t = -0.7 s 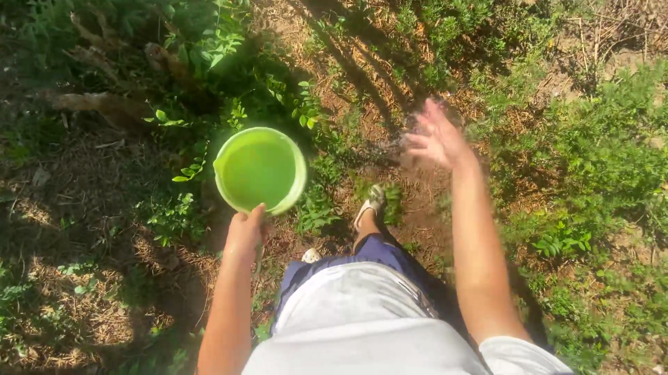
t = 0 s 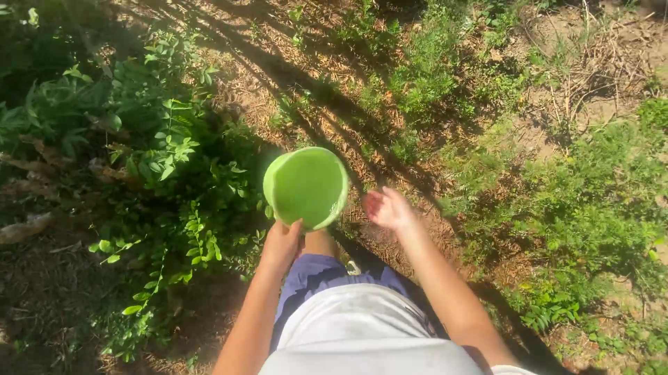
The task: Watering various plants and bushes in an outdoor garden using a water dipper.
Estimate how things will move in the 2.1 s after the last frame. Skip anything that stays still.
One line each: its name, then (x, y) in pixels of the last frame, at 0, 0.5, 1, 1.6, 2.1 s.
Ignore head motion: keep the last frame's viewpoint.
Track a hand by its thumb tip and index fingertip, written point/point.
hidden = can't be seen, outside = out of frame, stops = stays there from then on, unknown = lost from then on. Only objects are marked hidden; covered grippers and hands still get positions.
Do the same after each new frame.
green plastic water dipper: (306, 189) (296, 54) (258, 9) outside outside
left hand: (300, 221)/(299, 234) (287, 82)/(289, 94) (266, 33)/(272, 48) outside outside
right hand: (379, 186)/(367, 193) (426, 7)/(414, 17) (421, 6)/(431, 15) outside outside

